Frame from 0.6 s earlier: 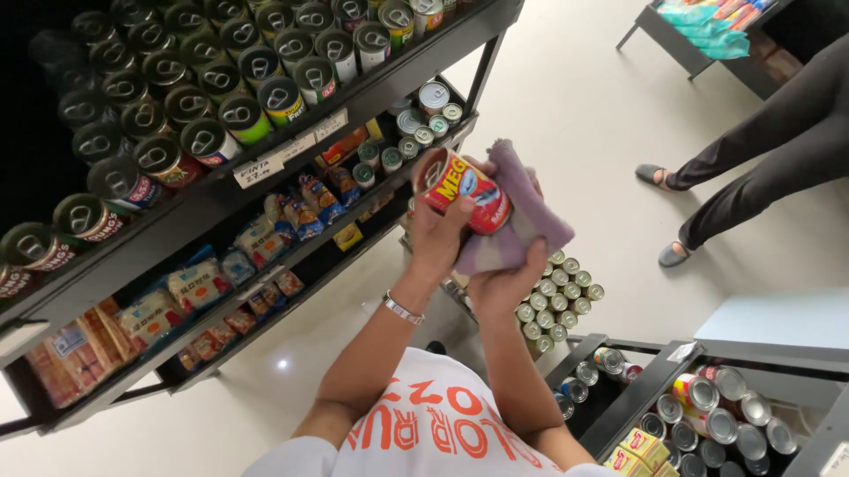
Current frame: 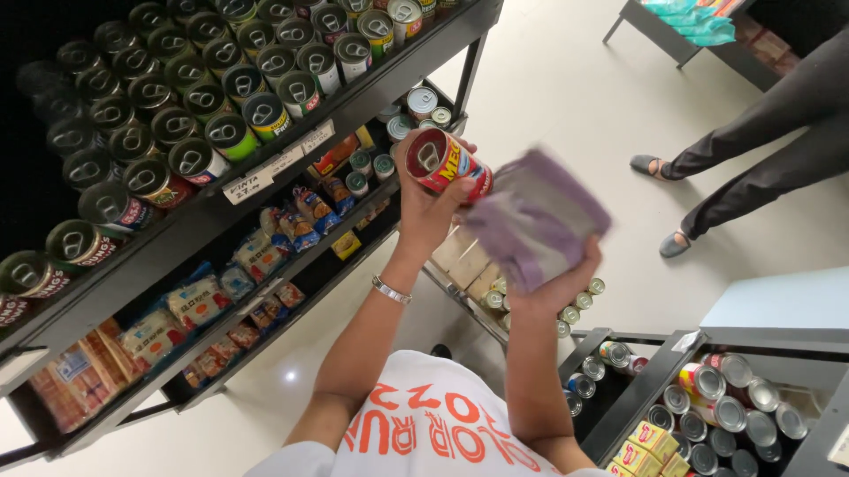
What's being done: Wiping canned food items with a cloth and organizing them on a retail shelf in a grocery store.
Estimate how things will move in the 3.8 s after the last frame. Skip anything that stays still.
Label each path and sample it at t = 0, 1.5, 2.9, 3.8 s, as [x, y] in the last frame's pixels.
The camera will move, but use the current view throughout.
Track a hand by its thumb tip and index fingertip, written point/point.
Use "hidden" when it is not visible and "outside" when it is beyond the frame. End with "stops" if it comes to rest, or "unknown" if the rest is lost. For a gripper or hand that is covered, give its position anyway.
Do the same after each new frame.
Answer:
red Mega sardine can: [448, 166] outside outside outside
purple and grey cloth: [537, 220] [83, 473] outside outside
left hand: [471, 182]/[423, 128] outside outside outside
right hand: [603, 227]/[566, 204] outside/[90, 464] outside outside

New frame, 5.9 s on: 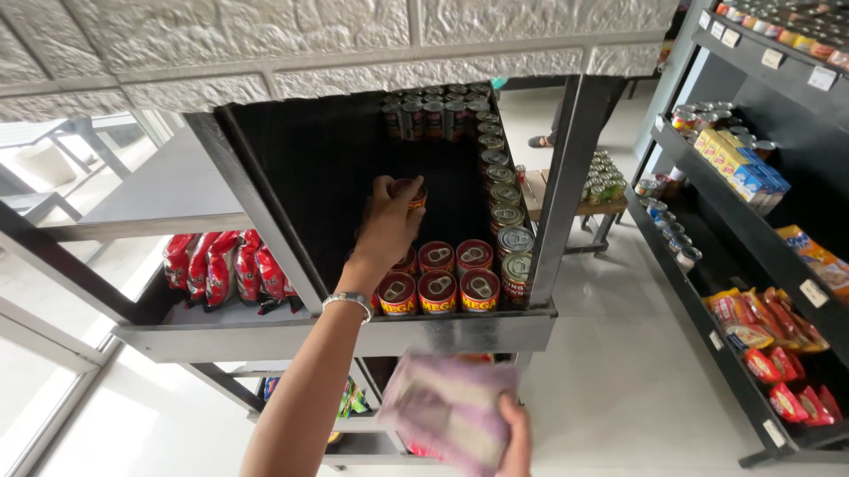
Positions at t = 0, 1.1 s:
purple and grey cloth: [448, 408] [429, 229]
left hand: [421, 210]/[422, 182] [428, 246]/[422, 228]
right hand: [514, 366]/[483, 353] [422, 250]/[431, 211]

